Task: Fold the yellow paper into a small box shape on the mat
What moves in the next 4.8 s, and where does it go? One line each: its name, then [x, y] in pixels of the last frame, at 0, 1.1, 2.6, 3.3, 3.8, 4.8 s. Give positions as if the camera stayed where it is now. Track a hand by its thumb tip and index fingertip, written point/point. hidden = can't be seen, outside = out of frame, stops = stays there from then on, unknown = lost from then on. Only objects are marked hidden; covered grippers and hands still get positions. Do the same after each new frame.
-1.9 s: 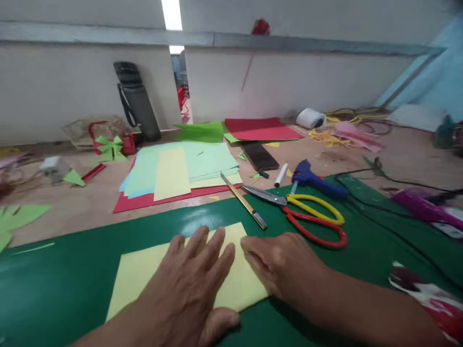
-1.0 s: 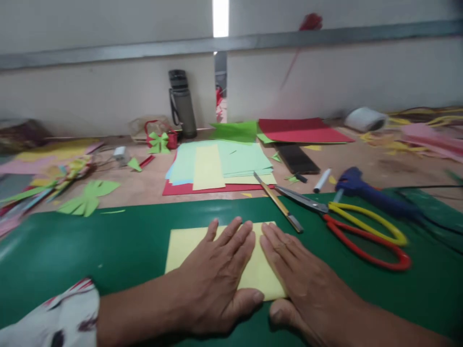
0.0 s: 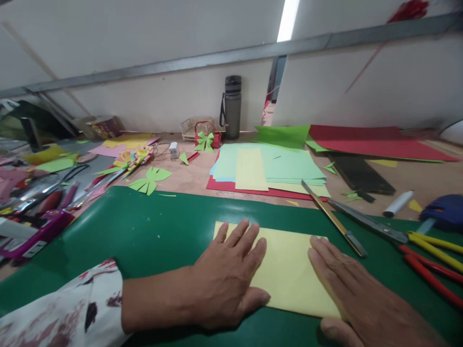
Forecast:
folded yellow paper sheet: [273, 267] [272, 266] [264, 269] [268, 270] [264, 270] [269, 271]
left hand: [271, 301]/[268, 244] [280, 276]/[275, 255] [310, 322]/[310, 310] [298, 321]/[288, 308] [289, 313]/[283, 327] [289, 308]/[298, 297]
right hand: [316, 308]/[310, 254] [312, 309]/[306, 255] [310, 275]/[318, 276] [313, 322]/[338, 332] [314, 328]/[335, 344] [280, 239]/[280, 246]

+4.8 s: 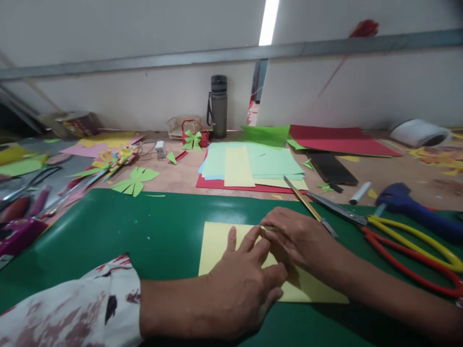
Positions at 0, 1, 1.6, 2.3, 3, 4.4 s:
folded yellow paper sheet: [257, 260] [254, 261] [255, 261] [259, 264] [264, 266] [246, 237]
left hand: [275, 291]/[283, 279] [270, 285]/[279, 272] outside/[275, 308] outside/[281, 311] outside/[289, 313] [254, 320]/[259, 277]
right hand: [266, 230]/[266, 237] [269, 235]/[259, 228] [268, 297]/[248, 243] [303, 313]/[278, 244] [332, 332]/[311, 315] [287, 279]/[277, 271]

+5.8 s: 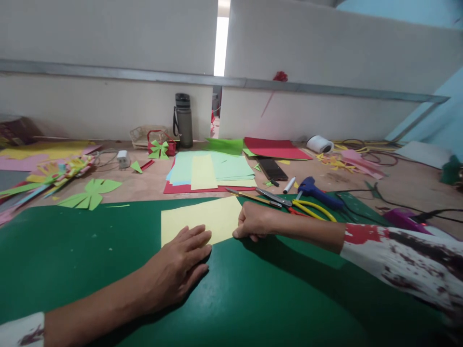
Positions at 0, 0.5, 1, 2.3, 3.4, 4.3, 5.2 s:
folded yellow paper sheet: [203, 223] [203, 223] [205, 221] [218, 219] [215, 220] [220, 218] [214, 224]
left hand: [206, 266]/[218, 253] [204, 267]/[218, 253] [204, 263]/[222, 244] [213, 241]/[197, 244] [179, 233]/[158, 236] [218, 254]/[215, 242] [217, 249]/[224, 244]
right hand: [238, 237]/[248, 238] [256, 229]/[267, 230] [251, 221]/[251, 224] [230, 245]/[231, 246] [233, 246]/[237, 248] [252, 244]/[250, 251] [251, 243]/[247, 247]

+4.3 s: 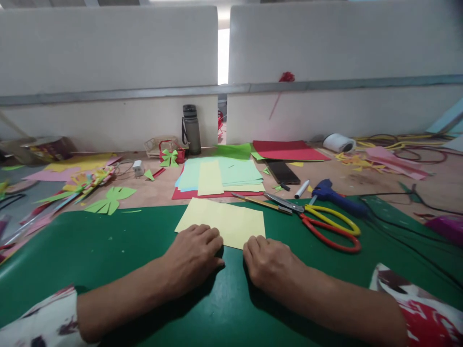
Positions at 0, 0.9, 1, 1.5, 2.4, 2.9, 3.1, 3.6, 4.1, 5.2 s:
folded yellow paper sheet: [224, 224] [218, 230] [218, 229] [215, 233] stops
left hand: [221, 262]/[219, 249] [219, 256]/[227, 251] [219, 254]/[227, 251] [219, 251]/[225, 255] [226, 241]/[217, 256] [225, 242]/[217, 255] [224, 244]/[218, 257] [223, 244]/[218, 257] [220, 244]/[217, 256] [219, 244]/[216, 255]
right hand: [257, 253]/[255, 260] [255, 251]/[252, 255] [255, 248]/[252, 257] [258, 248]/[254, 259] [255, 240]/[266, 252] [254, 244]/[265, 253] [254, 244]/[265, 252] [260, 242]/[268, 250] [263, 242]/[271, 251] [264, 241]/[272, 252]

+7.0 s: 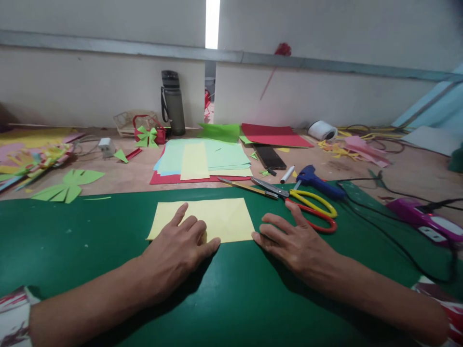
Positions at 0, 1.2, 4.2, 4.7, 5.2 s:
folded yellow paper sheet: [203, 221] [202, 220] [212, 218] stops
left hand: [203, 245]/[221, 241] [205, 245]/[218, 242] [181, 236]/[176, 246] [178, 231]/[171, 245] [175, 234]/[167, 245]
right hand: [271, 245]/[253, 238] [267, 245]/[244, 243] [242, 244]/[240, 240] [222, 228]/[230, 236] [221, 229]/[231, 236]

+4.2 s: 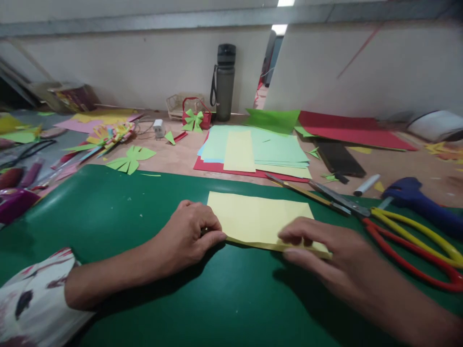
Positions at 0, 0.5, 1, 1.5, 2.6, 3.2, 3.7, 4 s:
left hand: [224, 234]/[217, 242] [221, 227]/[212, 239] [217, 229]/[208, 238] [214, 228]/[207, 238] [218, 241]/[263, 251] [192, 235]/[220, 241] [218, 264]/[232, 252] [248, 244]/[236, 253]
right hand: [297, 264]/[293, 257] [270, 236]/[279, 248] [269, 236]/[280, 249] [269, 237]/[281, 250] [273, 237]/[277, 244] [274, 237]/[278, 245] [271, 235]/[277, 244] [268, 235]/[274, 243]

